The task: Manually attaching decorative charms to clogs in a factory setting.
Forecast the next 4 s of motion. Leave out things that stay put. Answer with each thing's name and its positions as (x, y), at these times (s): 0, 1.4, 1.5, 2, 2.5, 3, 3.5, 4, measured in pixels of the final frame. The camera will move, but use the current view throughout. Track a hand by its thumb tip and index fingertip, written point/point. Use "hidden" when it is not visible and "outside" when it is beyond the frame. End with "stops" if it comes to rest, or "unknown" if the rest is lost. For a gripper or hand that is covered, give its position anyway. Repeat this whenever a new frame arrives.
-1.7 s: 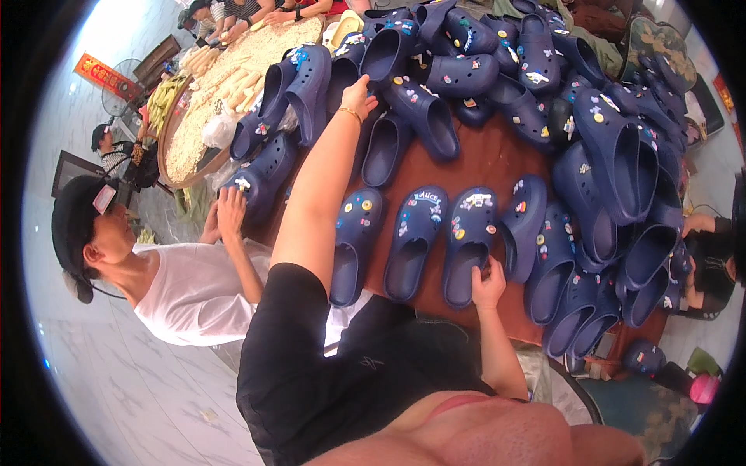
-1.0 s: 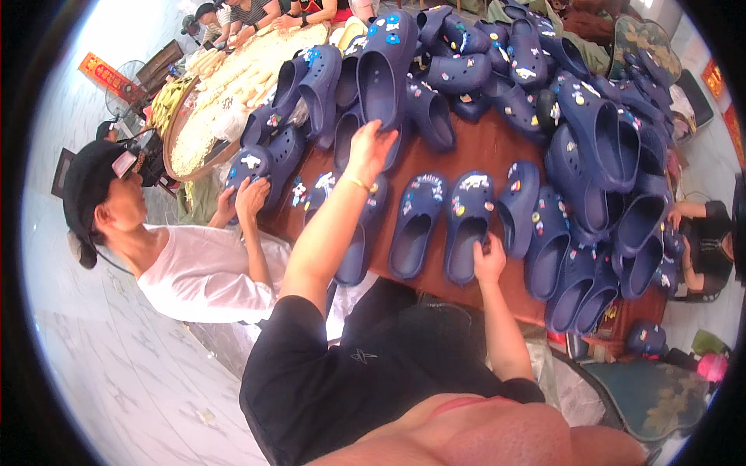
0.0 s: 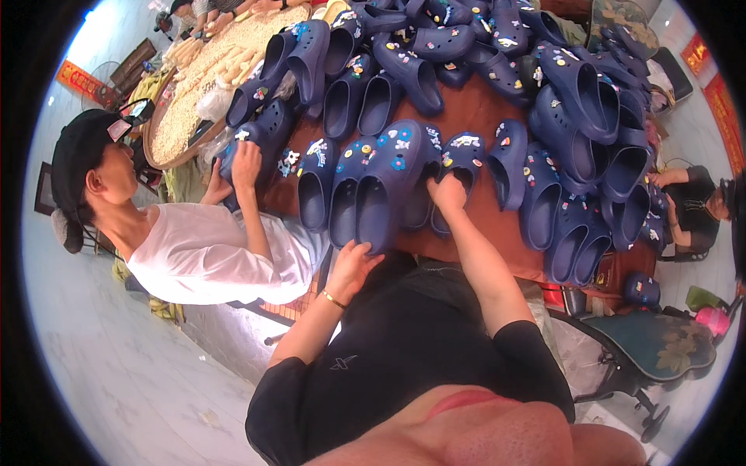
navy clog with blue flower, heart and bow charms: (389, 184) (420, 208) (422, 208) (409, 206) (413, 204) (415, 202) (395, 199) (405, 192)
navy clog with Alice lettering and flower charms: (424, 175) (424, 175) (424, 175) (424, 175) (424, 175) (444, 118) (453, 125) (472, 213)
navy clog with white cartoon and round charms: (457, 177) (473, 131) stops
left hand: (368, 246)/(371, 238) (432, 197)/(440, 201) (426, 206)/(434, 208) (406, 200)/(411, 203) (418, 205)/(425, 207) (412, 205)/(420, 208) (392, 209)/(401, 207) (409, 194)/(418, 199)
right hand: (431, 181)/(447, 181) (466, 199)/(465, 190) (464, 204)/(462, 194) (490, 193)/(491, 183) (441, 196)/(440, 188) (454, 146)/(469, 147) (479, 128)/(486, 133) (505, 215)/(511, 219)

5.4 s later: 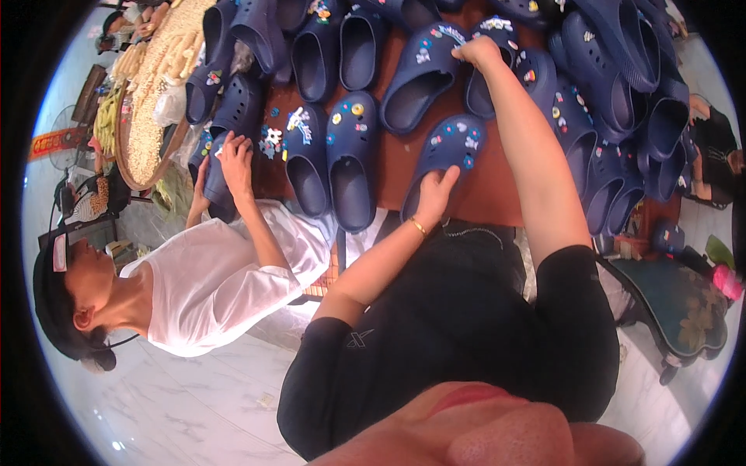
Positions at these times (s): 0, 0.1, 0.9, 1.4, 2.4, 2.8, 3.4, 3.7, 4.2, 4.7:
navy clog with blue flower, heart and bow charms: (444, 160) (445, 159) (449, 162) (442, 165) (442, 178) (439, 176) (440, 177) (437, 175) (454, 172) (455, 164)
left hand: (456, 169)/(454, 178) (455, 169)/(453, 177) (463, 165)/(460, 162) (463, 162)/(465, 157) (440, 147)/(448, 147) (436, 149)/(446, 151) (444, 166)/(448, 160) (438, 161)/(445, 158) (440, 155)/(445, 157) (441, 152)/(443, 150)
right hand: (453, 56)/(467, 57) (451, 55)/(463, 58) (473, 56)/(481, 56) (478, 146)/(479, 147) (447, 147)/(449, 137) (448, 139)/(455, 135) (446, 145)/(446, 144) (446, 149)/(448, 144) stops

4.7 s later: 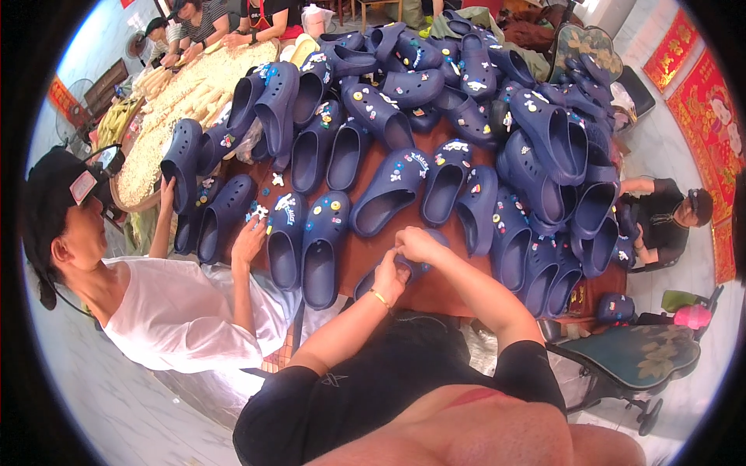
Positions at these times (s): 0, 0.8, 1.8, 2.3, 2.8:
navy clog with blue flower, heart and bow charms: (408, 259) (470, 231) (609, 284) (603, 286) (603, 286)
left hand: (397, 251)/(399, 250) (427, 238)/(446, 239) (373, 261)/(387, 261) (372, 268)/(386, 268) (430, 280)/(438, 270)
right hand: (400, 252)/(400, 246) (432, 285)/(476, 256) (587, 291)/(593, 295) (564, 303)/(583, 304) (607, 329)/(619, 311)

